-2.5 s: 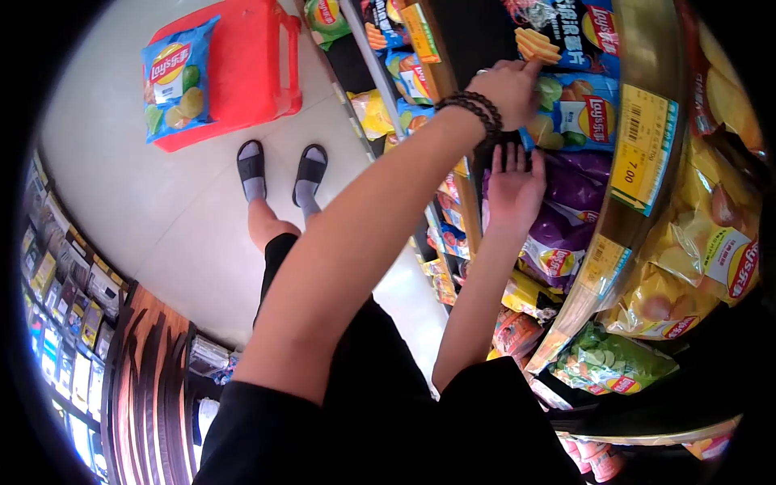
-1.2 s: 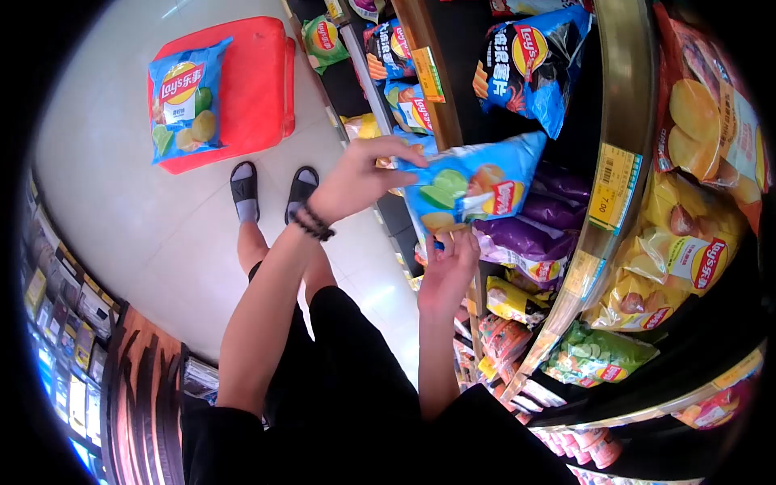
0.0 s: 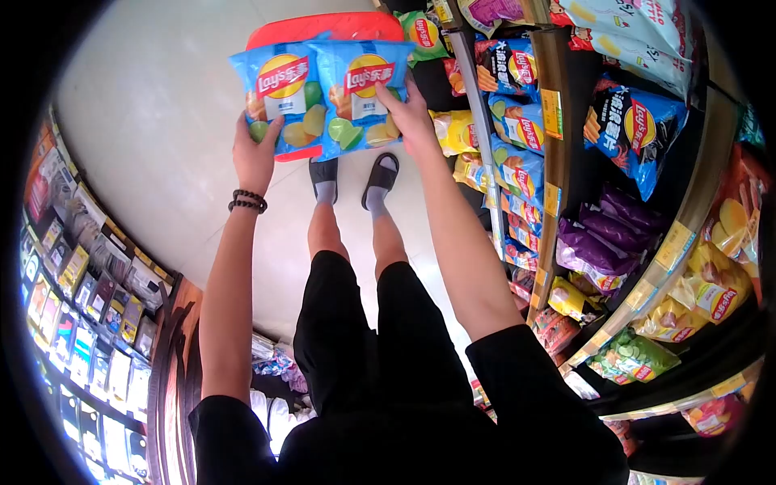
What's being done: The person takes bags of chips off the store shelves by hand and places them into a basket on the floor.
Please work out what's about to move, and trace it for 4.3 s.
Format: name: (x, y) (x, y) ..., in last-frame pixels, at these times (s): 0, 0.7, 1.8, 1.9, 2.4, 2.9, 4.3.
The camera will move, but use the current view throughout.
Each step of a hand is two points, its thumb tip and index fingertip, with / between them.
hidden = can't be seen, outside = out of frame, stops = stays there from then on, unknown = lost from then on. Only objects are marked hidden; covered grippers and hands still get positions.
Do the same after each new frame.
light blue lime Lay's chip bag: (283, 97) (277, 90) (267, 89) stops
light blue lime Lay's chip bag: (363, 95) (369, 76) stops
dark blue wavy Lay's chip bag: (633, 129) (633, 129) (638, 114) stops
yellow Lay's chip bag: (669, 320) (669, 320) (669, 320) (669, 320) (669, 320) (669, 320) (585, 395)
left hand: (281, 118)/(255, 110) (266, 118)/(252, 111) (310, 240)/(295, 227) (318, 255)/(304, 243) (466, 303)/(467, 288) (659, 357)/(672, 349) (585, 405)/(593, 381)
right hand: (376, 85)/(385, 77) (399, 68)/(424, 56) (656, 137)/(651, 126) (651, 162)/(646, 148) (495, 331)/(492, 316) (622, 359)/(634, 349) (581, 423)/(614, 383)

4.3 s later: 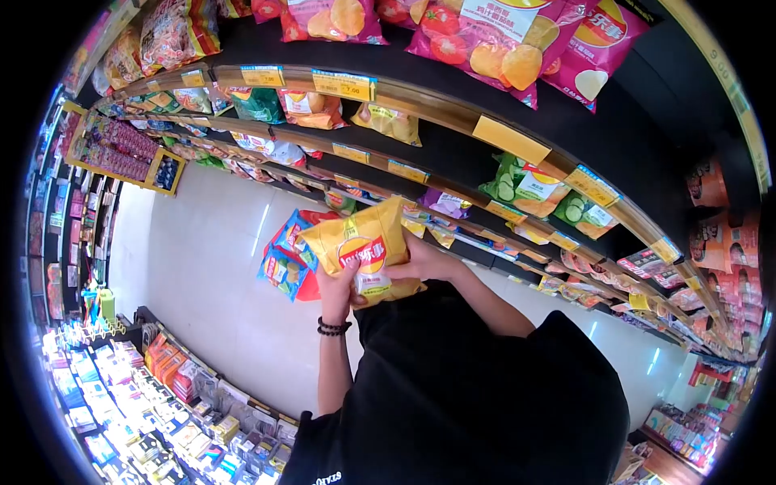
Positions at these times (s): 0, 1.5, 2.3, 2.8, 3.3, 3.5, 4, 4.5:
yellow Lay's chip bag: (363, 255) (309, 288) (282, 293) (273, 268) (283, 268) stops
left hand: (353, 258)/(343, 244) (292, 303)/(284, 288) (270, 314)/(270, 308) (270, 285)/(266, 284) (277, 285)/(270, 287) (281, 303)/(274, 301) (298, 313)/(301, 313) (327, 300)/(328, 298)
right hand: (384, 272)/(378, 227) (300, 266)/(301, 254) (292, 304)/(299, 289) (281, 268)/(286, 257) (336, 265)/(342, 261) (362, 263)/(369, 264) (359, 268)/(363, 269) (373, 251)/(377, 250)

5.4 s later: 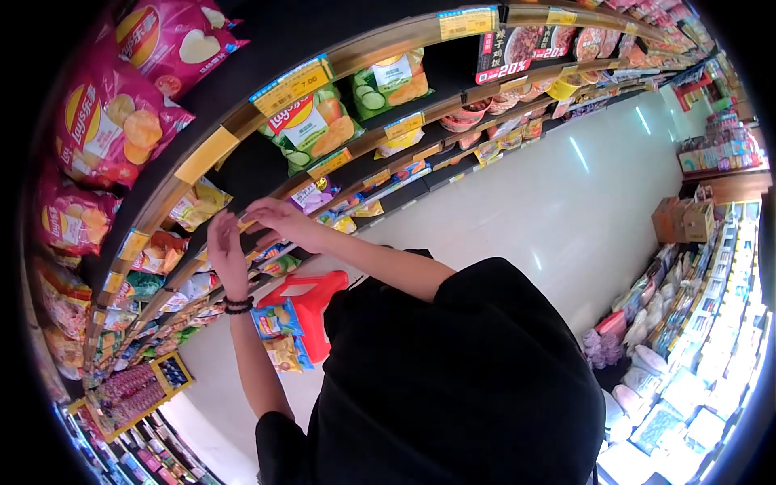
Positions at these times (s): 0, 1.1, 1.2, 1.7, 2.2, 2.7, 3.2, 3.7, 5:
yellow Lay's chip bag: hidden hidden hidden hidden hidden (223, 170) (210, 219) (233, 259) (270, 348)
left hand: (232, 227)/(225, 212) (226, 154)/(216, 148) (224, 150)/(216, 147) (219, 147)/(210, 147) (209, 154)/(203, 155) (196, 168)/(185, 163) (207, 248)/(199, 237) (250, 290)/(240, 281) (279, 353)/(281, 344)
right hand: (258, 218)/(249, 213) (257, 174)/(265, 156) (254, 170)/(263, 152) (264, 149)/(261, 146) (265, 149)/(261, 146) (243, 153)/(237, 151) (248, 214)/(233, 214) (280, 259)/(262, 246) (269, 330)/(275, 324)

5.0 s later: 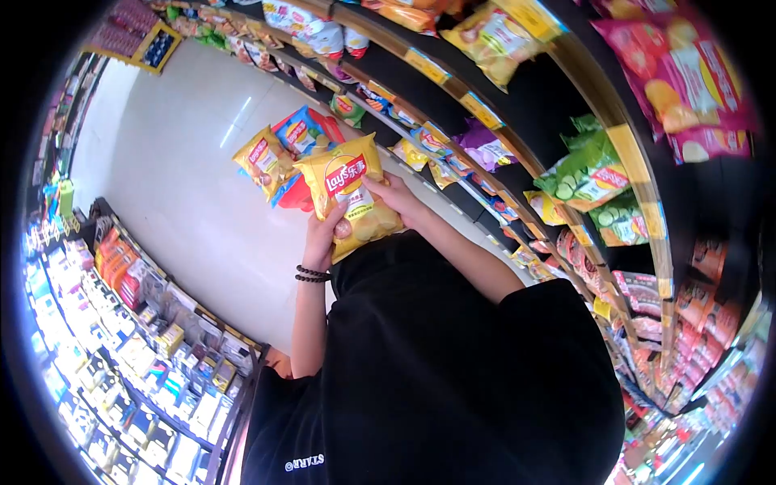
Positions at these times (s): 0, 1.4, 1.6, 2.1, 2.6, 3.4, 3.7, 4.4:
yellow Lay's chip bag: (350, 194) (286, 152) (288, 140) (286, 129) (290, 123) stops
left hand: (344, 203)/(345, 194) (276, 176)/(276, 166) (285, 178)/(285, 169) (257, 161)/(241, 167) (252, 170)/(251, 169) (241, 195)/(235, 190) (275, 189)/(279, 184) (445, 43)/(457, 10)
right hand: (364, 177)/(360, 173) (310, 137)/(314, 140) (309, 128)/(311, 131) (297, 119)/(300, 120) (303, 113)/(304, 115) (318, 123)/(322, 120) (315, 147)/(317, 149) (524, 62)/(536, 63)

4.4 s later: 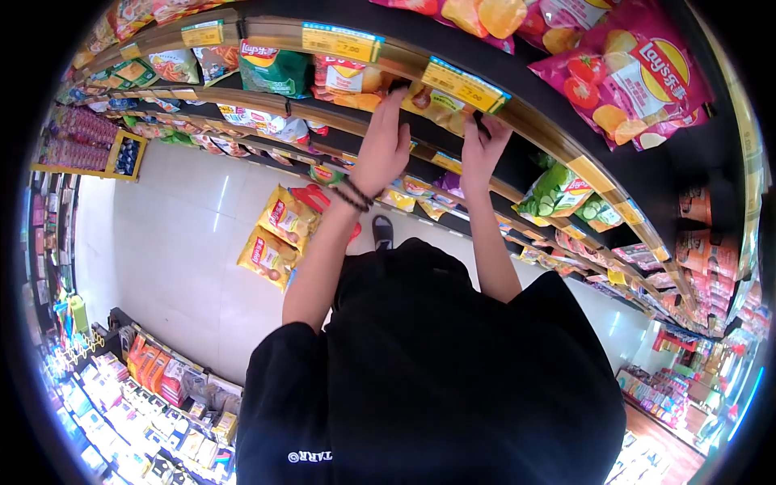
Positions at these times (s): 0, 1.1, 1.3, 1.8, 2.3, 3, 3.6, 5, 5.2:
yellow Lay's chip bag: (438, 107) (376, 229) (331, 255) (295, 276) (267, 256) stops
yellow Lay's chip bag: hidden hidden (440, 74) (440, 74) (440, 74) (440, 74) hidden (466, 159) (435, 180)
left hand: (403, 128)/(405, 94) (371, 243)/(351, 213) (323, 263)/(313, 251) (285, 301)/(283, 292) (261, 277)/(259, 273) (268, 277)/(260, 278) (365, 220)/(364, 203) (435, 191)/(419, 148) (400, 226)/(380, 186)
right hand: (476, 117)/(487, 112) (383, 241)/(398, 207) (335, 258)/(345, 228) (288, 268)/(292, 258) (274, 254)/(277, 242) (363, 255)/(368, 248) (386, 178)/(379, 174) (496, 165)/(491, 162) (463, 188)/(461, 181)

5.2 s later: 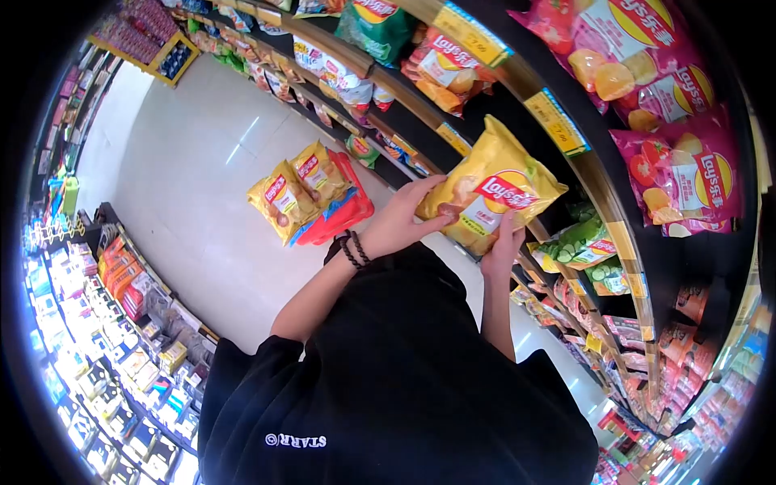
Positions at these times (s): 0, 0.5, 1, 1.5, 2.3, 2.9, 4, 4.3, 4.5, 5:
yellow Lay's chip bag: (491, 193) (340, 196) (303, 184) (315, 169) (338, 163) (417, 157) (443, 126) stops
left hand: (447, 221)/(441, 178) (322, 228)/(315, 215) (303, 219)/(293, 210) (316, 203)/(301, 195) (336, 198)/(326, 190) (399, 177)/(401, 159) (377, 214)/(376, 206) (327, 251)/(327, 246) (331, 261)/(331, 257) (336, 279)/(336, 276)
right hand: (509, 209)/(506, 203) (361, 214)/(377, 191) (332, 194)/(336, 175) (339, 173)/(341, 162) (370, 172)/(370, 163) (441, 180)/(450, 172) (453, 151)/(456, 149) (371, 166)/(354, 161) (334, 155)/(314, 140) (272, 184)/(259, 163)

